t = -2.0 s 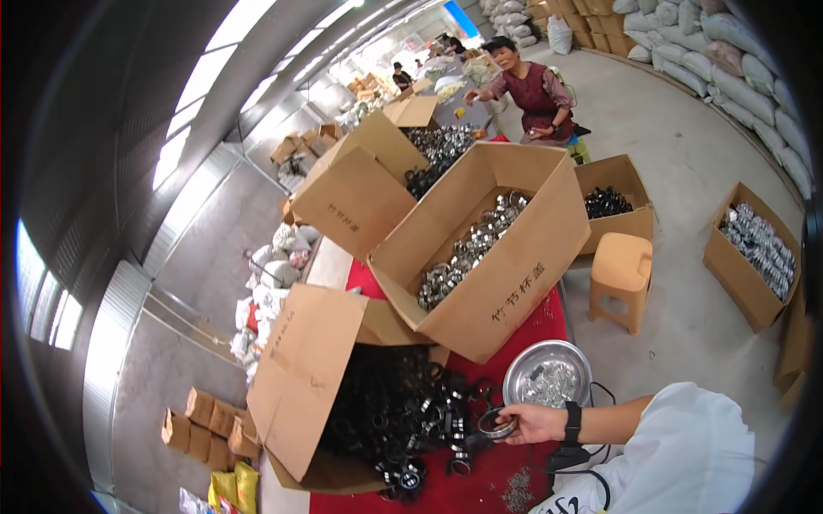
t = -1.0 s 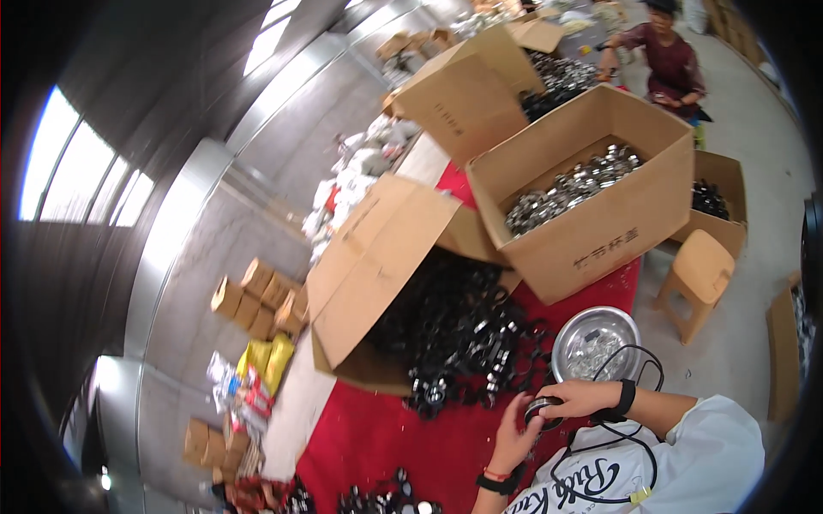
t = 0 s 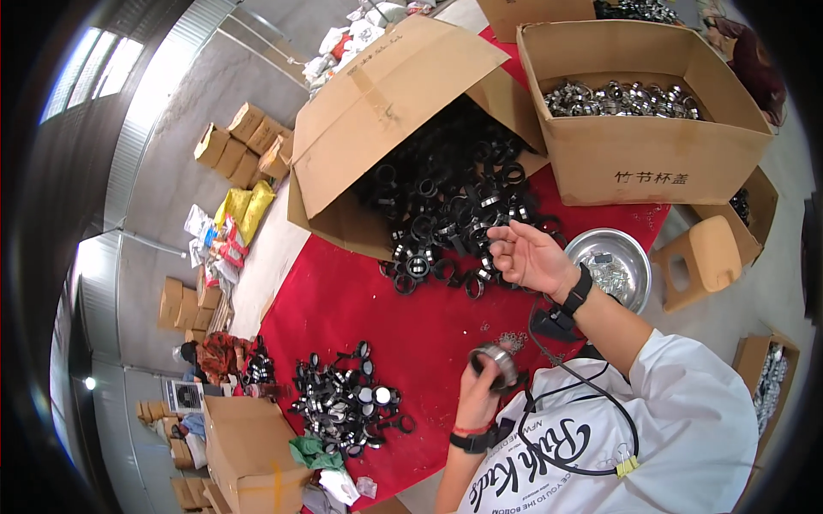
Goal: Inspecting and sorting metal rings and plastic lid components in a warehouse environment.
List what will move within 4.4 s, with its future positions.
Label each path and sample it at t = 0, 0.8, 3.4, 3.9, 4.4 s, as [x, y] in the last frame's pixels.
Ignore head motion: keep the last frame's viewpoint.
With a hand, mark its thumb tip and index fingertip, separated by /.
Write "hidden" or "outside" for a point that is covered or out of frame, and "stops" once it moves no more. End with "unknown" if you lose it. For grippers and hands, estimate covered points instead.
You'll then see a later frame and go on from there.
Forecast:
black lid ring with steel band and strap: [494, 368] [423, 378] [468, 466] [497, 428] [420, 351]
left hand: [490, 359]/[496, 353] [433, 370]/[432, 358] [485, 441]/[505, 410] [519, 395]/[524, 382] [427, 316]/[450, 322]
right hand: [517, 222]/[493, 234] [536, 349]/[530, 354] [738, 222]/[770, 223] [568, 294]/[579, 259] [656, 386]/[632, 388]

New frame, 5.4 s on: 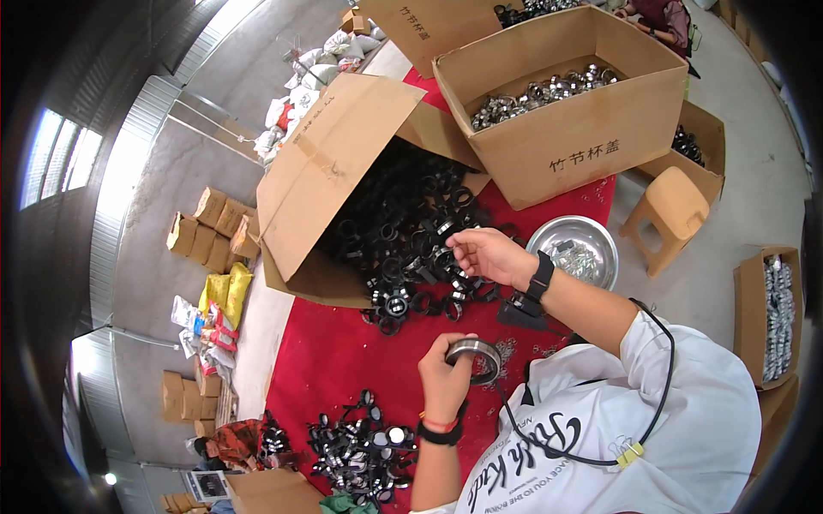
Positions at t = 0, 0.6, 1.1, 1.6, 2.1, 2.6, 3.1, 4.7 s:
black lid ring with steel band and strap: [473, 360] [488, 362] [487, 376] [490, 442] [647, 227] [612, 250] [492, 382] [475, 385]
left hand: [471, 360]/[474, 335] [484, 323]/[495, 322] [493, 330]/[493, 313] [495, 446]/[523, 421] [645, 213]/[653, 203] [607, 242]/[619, 201] [470, 351]/[451, 281] [495, 367]/[496, 367]
right hand: [457, 239]/[453, 248] [419, 272]/[420, 274] [424, 315]/[427, 318] [489, 131]/[488, 136] [466, 223]/[470, 228] [376, 389]/[382, 382] [383, 323]/[386, 324] [484, 458]/[480, 450]

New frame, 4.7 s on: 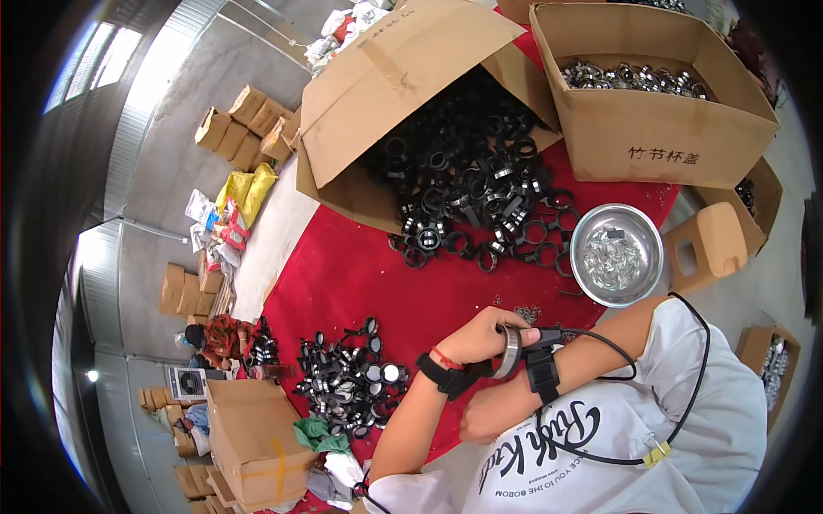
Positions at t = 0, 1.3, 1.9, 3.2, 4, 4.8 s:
black lid ring with steel band and strap: [507, 351] [492, 374] [522, 367] hidden [548, 399] [596, 463]
left hand: [534, 338]/[532, 337] [507, 348]/[509, 338] [537, 340]/[528, 320] [635, 241]/[630, 245] [600, 374]/[617, 354] [625, 461]/[658, 409]
right hand: [486, 427]/[484, 417] [462, 299]/[459, 292] [469, 246]/[462, 245] [451, 350]/[455, 346] [459, 360]/[461, 355] [473, 358]/[473, 353]

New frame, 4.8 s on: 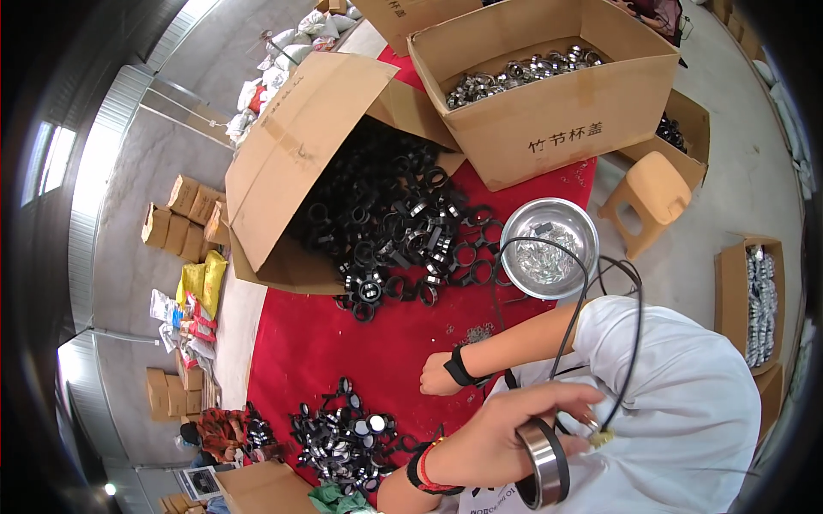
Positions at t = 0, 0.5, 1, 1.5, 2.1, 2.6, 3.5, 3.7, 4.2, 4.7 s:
black lid ring with steel band and strap: [543, 463] [371, 265] [461, 300] [421, 420] [658, 363] [679, 402] [426, 414] [431, 399] [377, 371] [331, 387]
left hand: [577, 452]/[594, 395] [370, 254]/[370, 238] [458, 284]/[467, 276] [435, 389]/[442, 383] [672, 355]/[691, 319] [675, 383]/[684, 367] [440, 375]/[425, 342] [429, 366]/[406, 334] [356, 346]/[338, 325] [319, 380]/[310, 370]
right hand: [437, 389]/[437, 385] [444, 423]/[442, 417] [229, 107]/[213, 196] outside/[368, 4] [452, 218]/[453, 217] [453, 282]/[452, 280] [458, 201]/[451, 210] [466, 206]/[455, 217] [474, 266]/[459, 270] [556, 120]/[533, 132]

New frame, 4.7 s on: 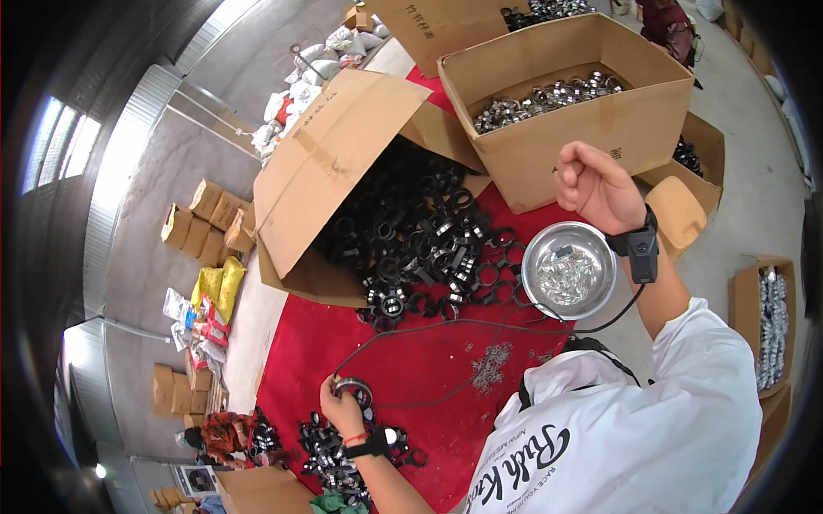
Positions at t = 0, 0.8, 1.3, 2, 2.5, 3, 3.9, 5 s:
black lid ring with steel band and strap: [352, 393] [455, 362] [507, 387] [483, 392] [466, 395] [496, 403] [375, 385] hidden
left hand: [340, 385]/[332, 375] [449, 340]/[448, 333] [523, 361]/[477, 331] [521, 379]/[524, 367] [487, 372]/[497, 370] [489, 381]/[493, 358] [353, 351]/[354, 335] [749, 396]/[743, 392]
right hand: [584, 147]/[563, 158] [505, 194]/[491, 190] [465, 271]/[454, 266] [457, 432]/[453, 451] [476, 479]/[487, 472] [445, 377]/[443, 378] [458, 343]/[452, 335] [508, 263]/[511, 258]

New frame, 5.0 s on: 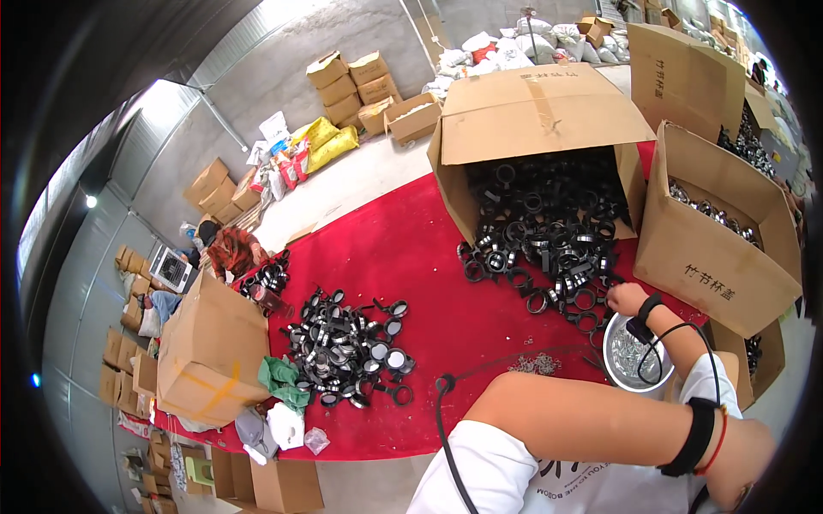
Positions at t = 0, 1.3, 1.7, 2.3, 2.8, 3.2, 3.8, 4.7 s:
black lid ring with steel band and strap: hidden [699, 470] [625, 501] outside [653, 503] [643, 488] [630, 468] [621, 471]
left hand: [731, 490]/[728, 486] [710, 432]/[737, 392] [632, 501]/[664, 504] [656, 513]/[670, 509] [667, 484]/[686, 475] [676, 475]/[680, 465] [657, 448]/[663, 443] [630, 441]/[649, 444]
right hand: [609, 300]/[612, 299] [732, 456]/[749, 407] [752, 446]/[758, 412] unknown

